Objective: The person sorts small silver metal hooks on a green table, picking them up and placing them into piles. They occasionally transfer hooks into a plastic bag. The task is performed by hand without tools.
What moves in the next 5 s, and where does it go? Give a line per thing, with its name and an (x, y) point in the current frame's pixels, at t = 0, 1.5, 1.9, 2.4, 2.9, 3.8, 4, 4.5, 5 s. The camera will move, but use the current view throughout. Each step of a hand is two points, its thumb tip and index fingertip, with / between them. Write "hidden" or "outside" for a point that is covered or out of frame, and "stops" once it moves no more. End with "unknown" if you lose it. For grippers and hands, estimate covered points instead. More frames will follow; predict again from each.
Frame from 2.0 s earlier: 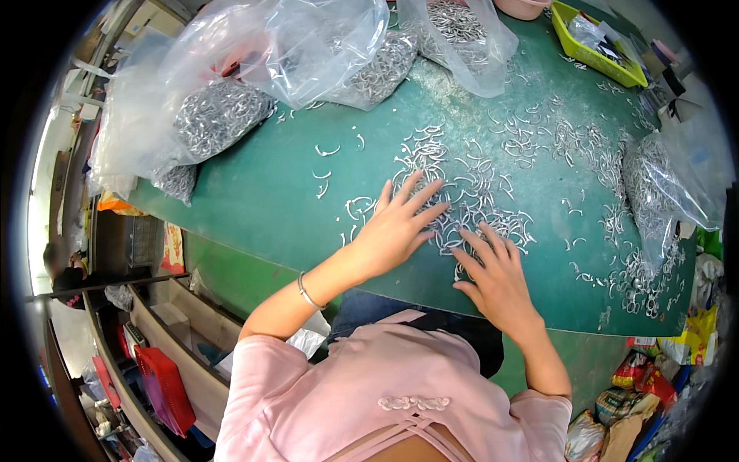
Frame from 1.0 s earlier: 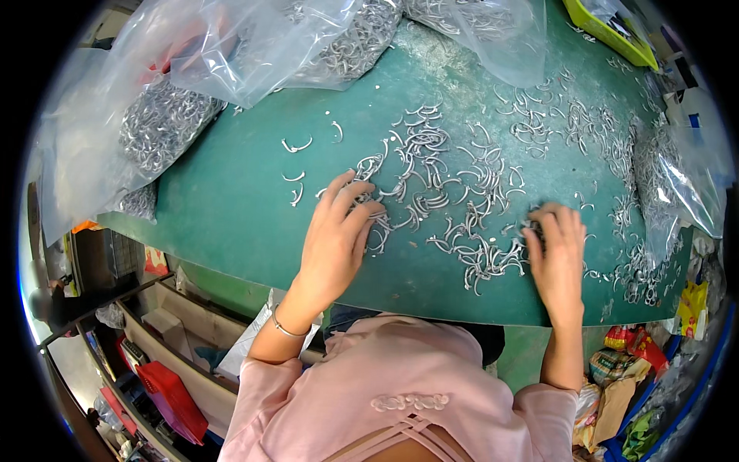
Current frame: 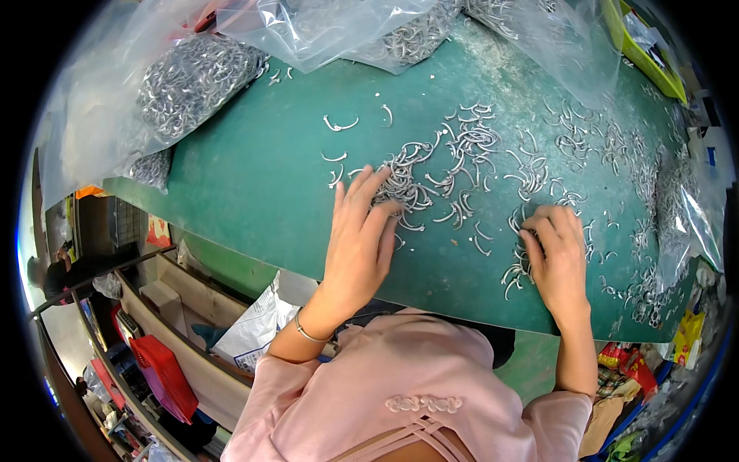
pile of small silver hooks: (531, 245) (522, 227) stops
small bunch of curved silver hooks: hidden (361, 216) (354, 214) (343, 222) (327, 253) (285, 199) (274, 197) (263, 197) (261, 195)
curved silver hook: (337, 177) (337, 177) (337, 177) (337, 177) (337, 177) (337, 177) (337, 177) (353, 179) hidden
left hand: (393, 226)/(405, 201) (337, 217)/(343, 200) (348, 239)/(358, 224) (338, 225)/(339, 211) (323, 225)/(348, 218) (294, 214)/(286, 206) (284, 210)/(273, 189) (297, 208)/(287, 191) (280, 209)/(268, 188)
right hand: (521, 239)/(525, 221) (438, 191)/(436, 180) (385, 217)/(380, 195) (413, 198)/(411, 190) (351, 242)/(345, 230) (345, 203)/(335, 196) (305, 205)/(291, 197) (370, 189)/(368, 178) (321, 178)/(315, 166)

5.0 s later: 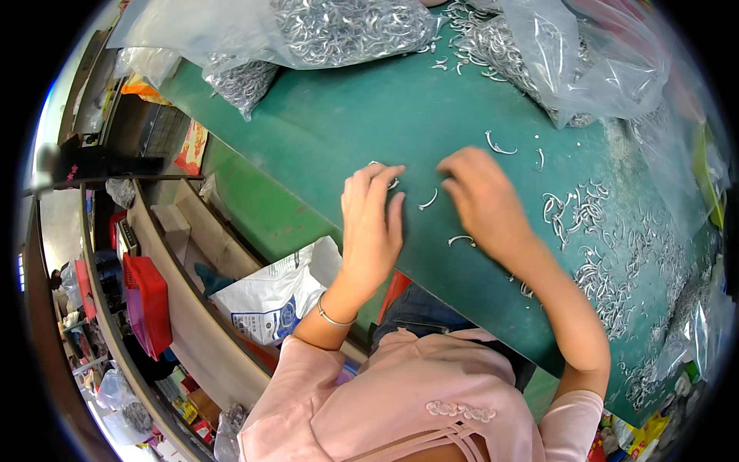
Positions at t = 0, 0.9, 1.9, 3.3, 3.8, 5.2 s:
left hand: (397, 199)/(399, 174) (450, 255)/(453, 242) (479, 266)/(515, 251) (488, 272)/(498, 268) (440, 194)/(450, 184) (464, 224)/(481, 205)
right hand: (454, 187)/(454, 174) (535, 280)/(543, 250) (523, 318)/(531, 299) (529, 304)/(534, 297) (541, 300)/(549, 290) (501, 236)/(493, 216)

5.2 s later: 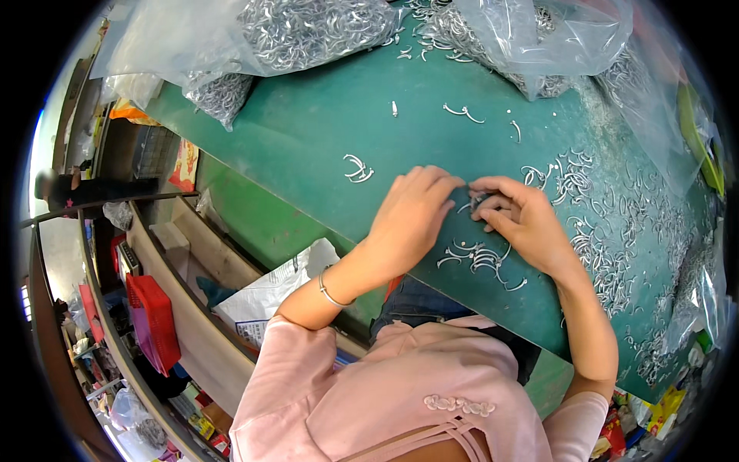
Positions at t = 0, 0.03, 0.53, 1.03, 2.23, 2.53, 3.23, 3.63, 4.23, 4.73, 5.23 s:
left hand: (446, 206)/(461, 184) (440, 202)/(454, 180) (454, 217)/(464, 194) (418, 182)/(429, 155) (490, 219)/(498, 209) (493, 217)/(502, 209) (460, 200)/(468, 177) (425, 193)/(433, 183) (385, 181)/(396, 162) (409, 160)/(423, 129) (383, 190)/(389, 169)
right hand: (486, 215)/(476, 196) (487, 212)/(477, 192) (529, 209)/(530, 192) (550, 209)/(561, 173) (547, 249)/(553, 234) (548, 231)/(554, 215) (481, 194)/(486, 185) (511, 239)/(514, 228) (412, 109)/(413, 100) (502, 165)/(505, 138) (489, 235)/(480, 219)

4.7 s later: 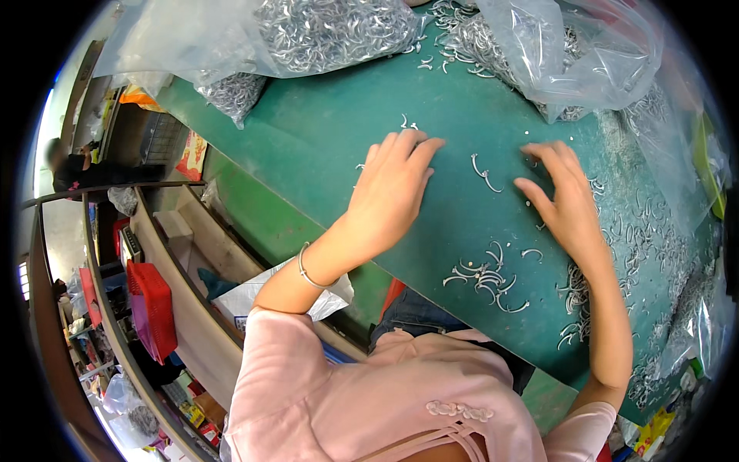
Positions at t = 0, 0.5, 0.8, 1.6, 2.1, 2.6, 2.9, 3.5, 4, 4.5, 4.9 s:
pile of small silver hooks: (612, 283) (612, 283) (612, 283) (612, 283) (612, 283) (612, 283) (612, 283) (612, 283) (617, 308) (613, 295) (615, 299)
short curved silver hook: (534, 154) (534, 154) (518, 160) (539, 221) hidden hidden hidden hidden hidden hidden hidden
left hand: (423, 175)/(440, 145) (395, 202)/(402, 183) (428, 206)/(434, 188) (492, 245)/(517, 230) (528, 251)/(546, 226) (501, 212)/(507, 203) (395, 191)/(396, 181) (505, 250)/(534, 237) (458, 257)/(477, 241) (454, 269)/(469, 250) (449, 272)/(463, 249)
right hand: (515, 187)/(521, 161) (496, 256)/(489, 240) (523, 211)/(524, 182) (543, 264)/(549, 247) (565, 222)/(573, 210) (559, 227)/(567, 218) (547, 238)/(554, 225) (552, 256)/(561, 227) (551, 308)/(564, 268) (589, 308)/(602, 285) (535, 308)/(553, 274)

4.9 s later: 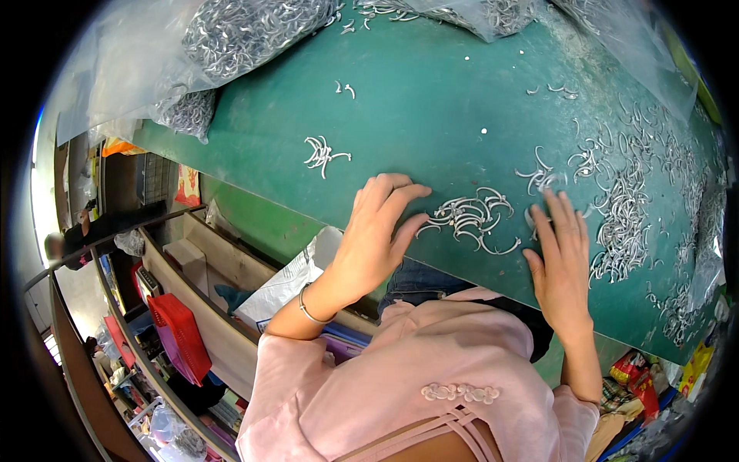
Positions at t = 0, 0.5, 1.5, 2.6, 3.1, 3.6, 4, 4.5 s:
left hand: (424, 225)/(429, 196) (426, 209)/(436, 183) (417, 219)/(418, 199) (410, 223)/(403, 189) (362, 179)/(365, 159) (519, 109)/(532, 85) (527, 112)/(540, 98) (391, 102)/(395, 82)
right hand: (535, 247)/(544, 204) (516, 251)/(513, 210) (508, 245)/(511, 233) (461, 170)/(456, 148) (543, 140)/(554, 100) (574, 172)/(584, 142) (575, 115)/(577, 106) (498, 129)/(499, 117)

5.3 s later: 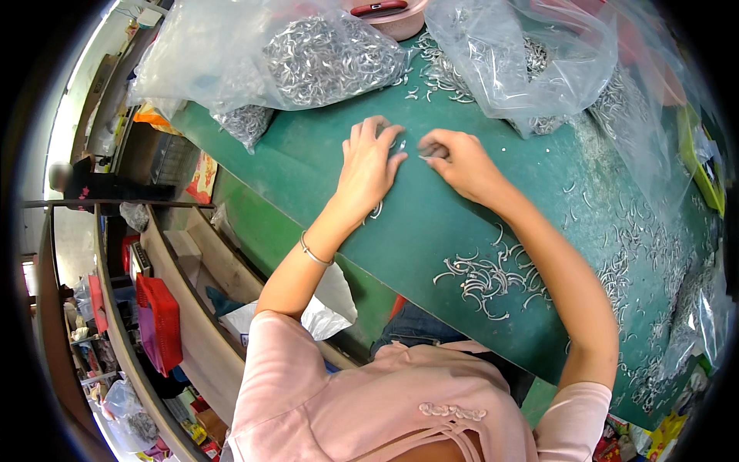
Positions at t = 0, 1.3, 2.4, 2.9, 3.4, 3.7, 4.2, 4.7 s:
left hand: (403, 159)/(403, 133) (492, 177)/(501, 164) (512, 237)/(530, 229) (494, 231)/(509, 224) (492, 230)/(510, 223) (513, 240)/(527, 221) (477, 168)/(492, 157) (458, 133)/(476, 122)
right hand: (437, 158)/(427, 146) (587, 205)/(593, 193) (541, 249)/(540, 234) (560, 252)/(560, 235) (564, 225)/(559, 221) (538, 226)/(533, 210) (535, 254)/(536, 243) (601, 246)/(606, 231)

